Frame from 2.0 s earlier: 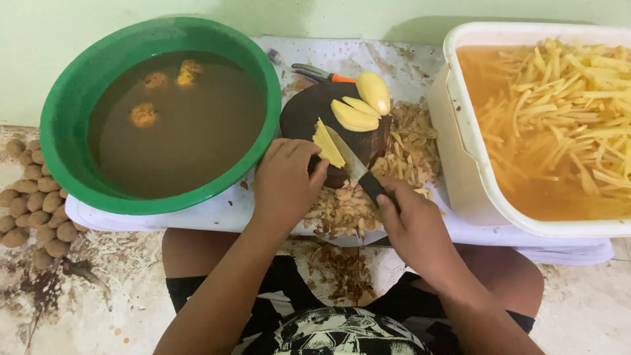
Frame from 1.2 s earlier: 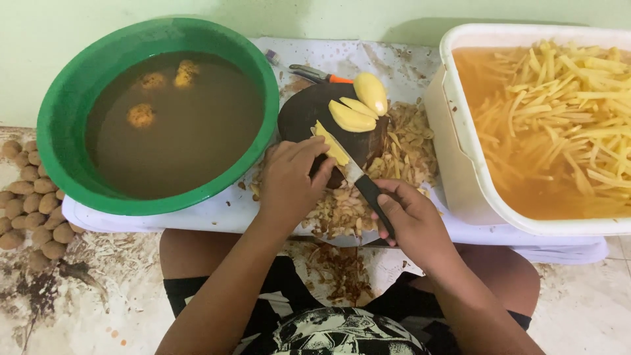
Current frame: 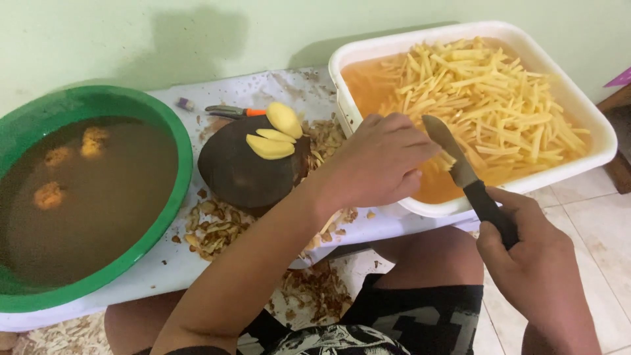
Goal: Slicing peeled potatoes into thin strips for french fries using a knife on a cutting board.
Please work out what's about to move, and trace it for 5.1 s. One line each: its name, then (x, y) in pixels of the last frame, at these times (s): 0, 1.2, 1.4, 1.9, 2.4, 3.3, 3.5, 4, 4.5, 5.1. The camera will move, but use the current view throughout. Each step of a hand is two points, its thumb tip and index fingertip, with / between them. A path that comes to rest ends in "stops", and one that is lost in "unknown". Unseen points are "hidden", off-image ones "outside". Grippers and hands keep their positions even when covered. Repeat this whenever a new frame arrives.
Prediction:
black-handled kitchen knife: (467, 179) (473, 178) (471, 178) (340, 202) (284, 197) (275, 206) (277, 203) (272, 200) (283, 203) (278, 202)
peeled potato slice: (268, 148) (275, 154) (277, 156) (261, 181) (249, 175) (253, 185) (254, 185) (256, 183) stops
left hand: (412, 171)/(434, 151) (258, 165)/(262, 140) (253, 169)/(261, 162) (234, 189)/(247, 184) (254, 196)/(236, 176) (254, 199)/(240, 173) (257, 197)/(242, 176) (257, 199)/(245, 172) (254, 198)/(240, 178) (255, 198)/(240, 178)
right hand: (489, 234)/(496, 198) (490, 240)/(509, 208) (487, 243)/(506, 208) (372, 255)/(376, 217) (316, 239)/(305, 205) (306, 250)/(291, 206) (306, 245)/(294, 203) (305, 242)/(287, 200) (311, 248)/(304, 204) (309, 246)/(297, 204)

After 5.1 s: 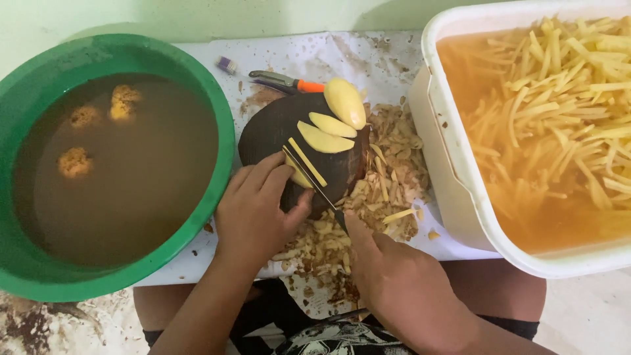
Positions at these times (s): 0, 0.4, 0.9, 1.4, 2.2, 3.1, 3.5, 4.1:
black-handled kitchen knife: (329, 202) (325, 201) (331, 208) (330, 198) (329, 209) (351, 227) (362, 200) (344, 181)
left hand: (302, 192)/(288, 168) (299, 193)/(292, 157) (300, 193)/(290, 164) (297, 192)/(286, 171) (291, 192)/(287, 172) (292, 189)/(288, 173) (299, 189)/(305, 159) (301, 190)/(306, 156)
right hand: (360, 260)/(354, 210) (354, 258)/(348, 206) (359, 267)/(358, 217) (353, 253)/(356, 206) (357, 263)/(356, 214) (383, 278)/(378, 234) (391, 254)/(391, 206) (369, 228)/(368, 183)

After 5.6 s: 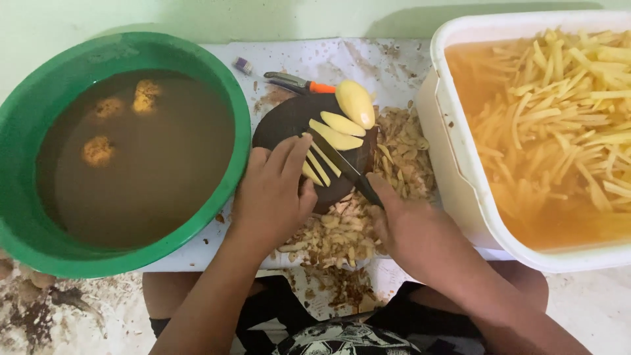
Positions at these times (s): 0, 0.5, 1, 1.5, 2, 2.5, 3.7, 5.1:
black-handled kitchen knife: (352, 175) (348, 169) (354, 185) (339, 183) (338, 180) (335, 183) (334, 181) (341, 183)
peeled potato slice: (319, 162) (315, 160) (313, 159) (312, 158) (311, 160) (312, 160) (313, 160) (303, 159)
left hand: (306, 183)/(308, 137) (305, 182)/(309, 145) (305, 183)/(300, 152) (306, 184)/(293, 137) (303, 184)/(300, 135) (303, 185)/(299, 136) (306, 184)/(301, 138) (302, 188)/(299, 161)
right hand: (381, 217)/(379, 179) (371, 210)/(373, 167) (381, 238)/(380, 182) (365, 234)/(356, 182) (364, 233)/(355, 180) (360, 234)/(350, 183) (362, 234)/(351, 183) (372, 235)/(365, 185)

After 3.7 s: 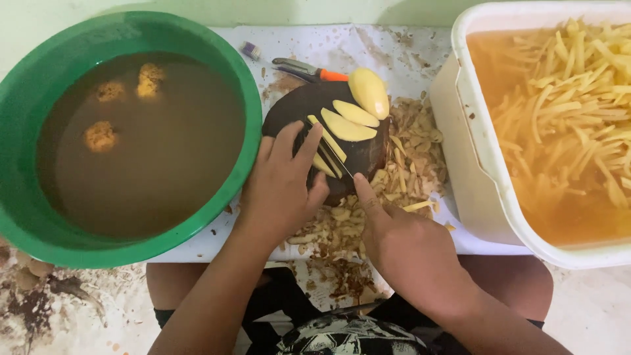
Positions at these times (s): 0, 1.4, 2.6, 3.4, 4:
black-handled kitchen knife: (348, 173) (355, 175) (348, 169) (363, 188) (349, 194)
left hand: (319, 175)/(317, 127) (316, 178)/(314, 151) (318, 181)/(311, 155) (308, 194)/(302, 173) (310, 196)/(305, 166)
right hand: (375, 227)/(366, 175) (386, 228)/(381, 177) (372, 224)/(368, 169) (394, 242)/(392, 192) (381, 245)/(375, 193)

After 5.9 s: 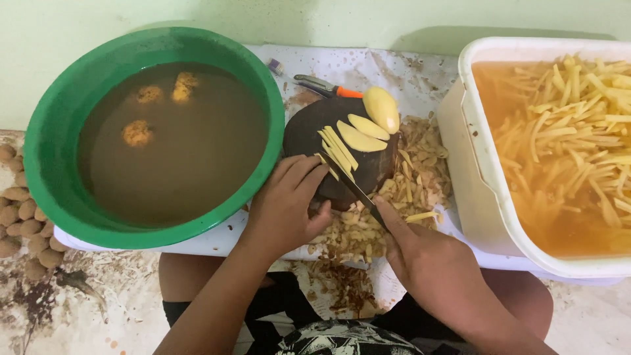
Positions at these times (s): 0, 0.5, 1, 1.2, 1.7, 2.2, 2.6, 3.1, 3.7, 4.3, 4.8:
black-handled kitchen knife: (362, 196) (346, 180) (349, 182) (349, 183) (389, 177) (368, 181) (369, 190) (375, 193) (575, 206) outside outside
peeled potato slice: (336, 152) (337, 152) (338, 153) (338, 153) (338, 153) (329, 149) (331, 151) (344, 159) (556, 174) hidden hidden
large heap of potato strips: (574, 131) (574, 131) (574, 131) (574, 131) (574, 131) (574, 131) (574, 131) (574, 131) (574, 131) (580, 136) (559, 137)
left hand: (325, 203)/(324, 167) (322, 202)/(325, 167) (324, 203)/(319, 169) (333, 202)/(329, 175) (331, 195)/(333, 185) (332, 175)/(332, 166) (329, 176)/(335, 169) (331, 174)/(354, 160) (530, 151)/(546, 148) (515, 132)/(515, 123) (522, 121)/(507, 111)
right hand: (393, 244)/(386, 199) (372, 223)/(364, 179) (381, 246)/(367, 189) (385, 240)/(367, 190) (411, 222)/(412, 188) (381, 206)/(387, 184) (379, 219)/(387, 192) (397, 220)/(394, 202) (606, 278)/(621, 221) outside outside

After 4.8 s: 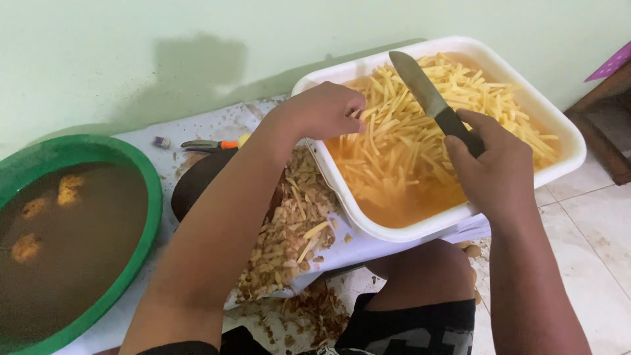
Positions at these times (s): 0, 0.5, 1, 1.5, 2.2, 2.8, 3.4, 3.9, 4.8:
black-handled kitchen knife: (438, 107) (442, 109) (446, 105) (450, 104) (459, 99) (484, 93) (481, 96) (487, 95) (489, 95)
large heap of potato strips: (429, 120) (430, 124) (437, 122) (434, 123) (435, 117) (431, 134) (427, 134) (420, 144) (411, 132)
left hand: (358, 128)/(346, 124) (352, 105)/(348, 107) (381, 191)/(392, 150) (372, 158)/(387, 128) (417, 191)/(433, 155) (408, 158)/(427, 139) (399, 176)/(426, 164) (426, 114)/(439, 101) (273, 121)/(294, 103)
right hand: (453, 146)/(463, 116) (456, 148)/(468, 117) (459, 145)/(473, 114) (462, 144)/(471, 114) (470, 139)/(481, 110) (491, 137)/(504, 109) (486, 139)/(499, 112) (490, 137)/(503, 112) (495, 137)/(506, 109)

